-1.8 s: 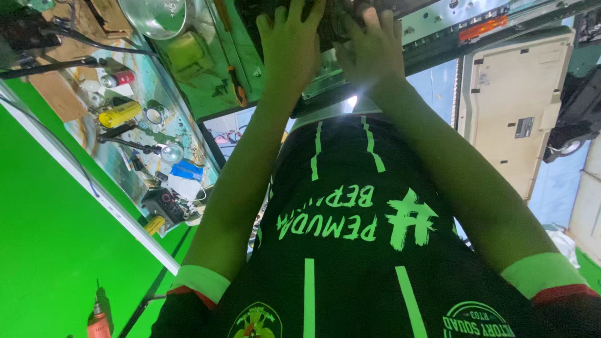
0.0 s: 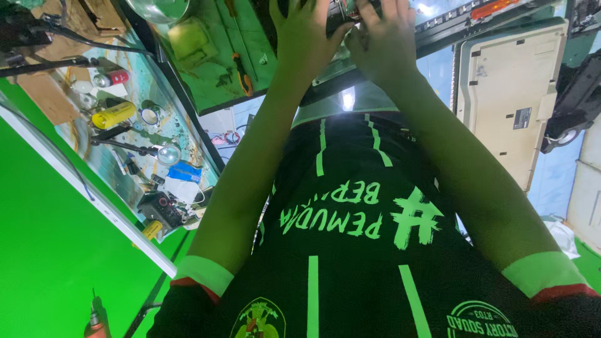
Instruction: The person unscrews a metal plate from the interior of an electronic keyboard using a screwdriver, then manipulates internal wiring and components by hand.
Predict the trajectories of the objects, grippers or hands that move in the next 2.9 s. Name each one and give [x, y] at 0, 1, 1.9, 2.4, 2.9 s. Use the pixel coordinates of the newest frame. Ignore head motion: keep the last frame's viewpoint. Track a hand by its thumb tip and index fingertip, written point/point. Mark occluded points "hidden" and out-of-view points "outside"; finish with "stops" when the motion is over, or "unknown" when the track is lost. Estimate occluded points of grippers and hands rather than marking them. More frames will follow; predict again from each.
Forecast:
dark circuit board: [338, 9] [337, 30] [334, 35] [332, 36] [330, 39]
left hand: [351, 23]/outside [346, 55]/[330, 16] [343, 62]/[325, 25] [339, 63]/[323, 27] [340, 66]/[320, 30]
right hand: [358, 37]/[359, 1] [353, 61]/[350, 15] [354, 69]/[359, 47] [349, 69]/[354, 40] [343, 67]/[344, 37]

